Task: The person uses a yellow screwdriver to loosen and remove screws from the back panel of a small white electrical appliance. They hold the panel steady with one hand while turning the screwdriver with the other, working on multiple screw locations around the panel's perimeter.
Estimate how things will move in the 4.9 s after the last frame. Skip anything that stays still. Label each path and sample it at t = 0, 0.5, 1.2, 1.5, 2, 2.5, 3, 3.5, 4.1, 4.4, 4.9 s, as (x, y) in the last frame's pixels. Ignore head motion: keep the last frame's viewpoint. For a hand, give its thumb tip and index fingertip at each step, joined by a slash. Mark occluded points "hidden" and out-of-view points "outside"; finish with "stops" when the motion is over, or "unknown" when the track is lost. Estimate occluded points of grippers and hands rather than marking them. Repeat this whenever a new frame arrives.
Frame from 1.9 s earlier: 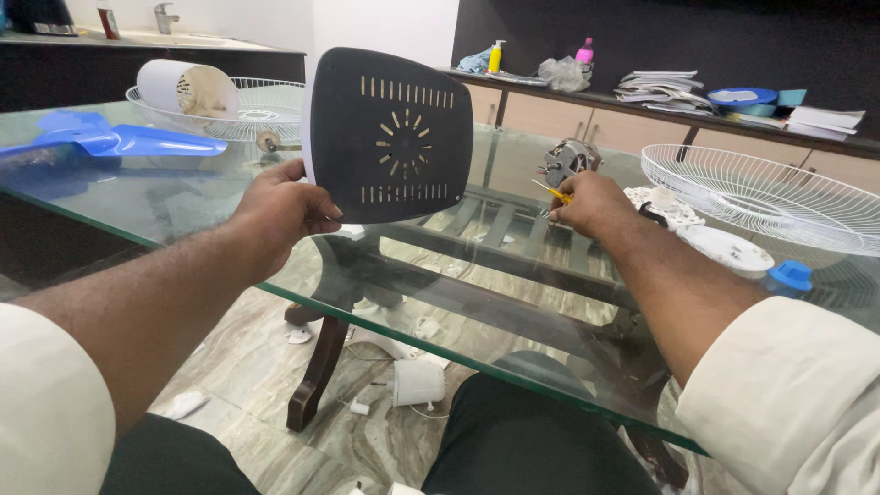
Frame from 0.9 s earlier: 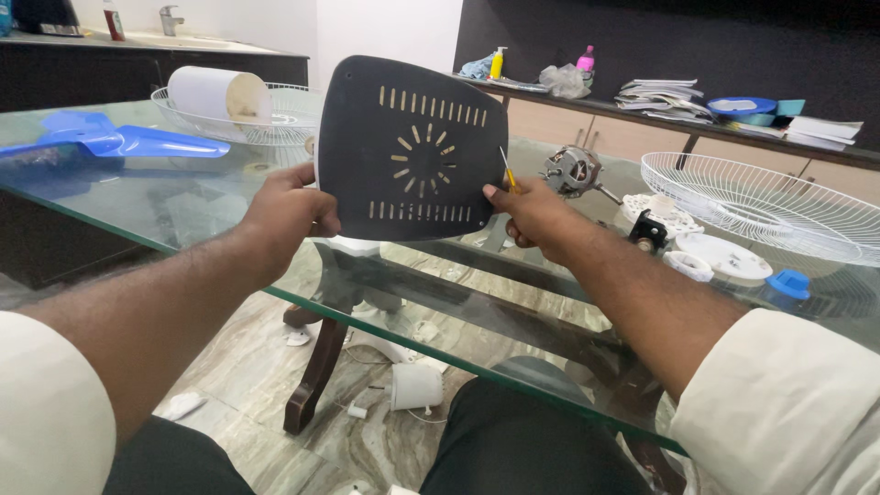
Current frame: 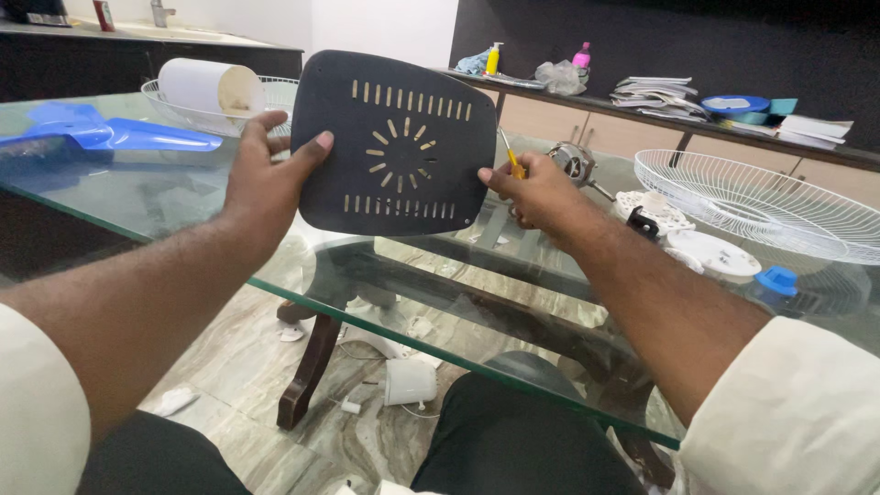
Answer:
yellow screwdriver: (514, 162) (503, 225) (502, 241) (503, 238) (512, 228) (507, 227) (502, 227) (512, 222) (508, 227) (505, 225) (506, 217)
left hand: (320, 141)/(280, 122) (375, 127)/(386, 53) (387, 120)/(404, 60) (387, 122)/(407, 65) (394, 118)/(405, 67) (393, 121)/(410, 67) (393, 122)/(408, 69) (394, 123)/(409, 70) (390, 123)/(401, 72) stops
right hand: (484, 176)/(500, 183) (497, 234)/(493, 233) (499, 240)/(495, 249) (501, 236)/(495, 243) (515, 217)/(502, 242) (497, 217)/(502, 241) (495, 228)/(509, 234) (520, 213)/(513, 224) (508, 216)/(511, 247) (498, 212)/(507, 243) (494, 222)/(513, 216)

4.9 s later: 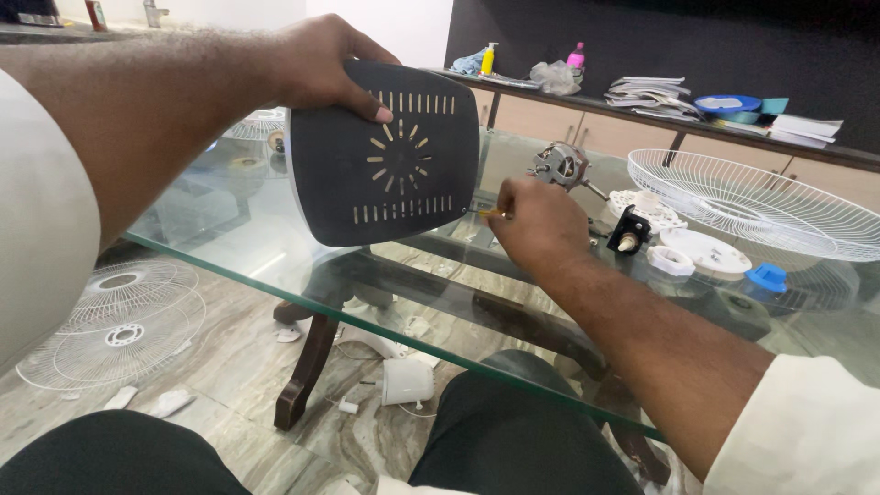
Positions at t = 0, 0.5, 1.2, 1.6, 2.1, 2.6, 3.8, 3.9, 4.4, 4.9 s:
left hand: (379, 120)/(390, 67) (378, 123)/(387, 72) (377, 123)/(386, 69) (372, 106)/(368, 44) (353, 195)/(343, 175) (346, 194)/(340, 175) stops
right hand: (484, 220)/(503, 214) (498, 189)/(496, 209) (487, 219)/(503, 211) (495, 207)/(504, 210) (495, 200)/(501, 228) (492, 217)/(507, 227) (477, 221)/(502, 221) (482, 205)/(506, 221) (491, 219)/(504, 215) (491, 219)/(509, 213)

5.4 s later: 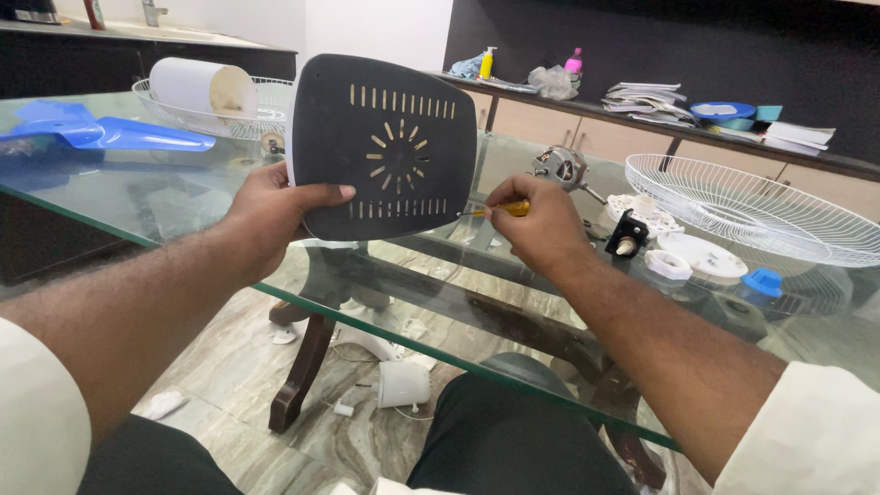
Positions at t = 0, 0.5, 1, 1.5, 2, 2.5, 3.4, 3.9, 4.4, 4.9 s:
right hand: (487, 213)/(493, 213) (497, 197)/(502, 225) (485, 217)/(496, 211) (491, 217)/(504, 217) (490, 195)/(498, 224) (486, 216)/(494, 211) (496, 203)/(503, 211) (486, 220)/(506, 216) (487, 226)/(501, 216) (491, 217)/(508, 221)

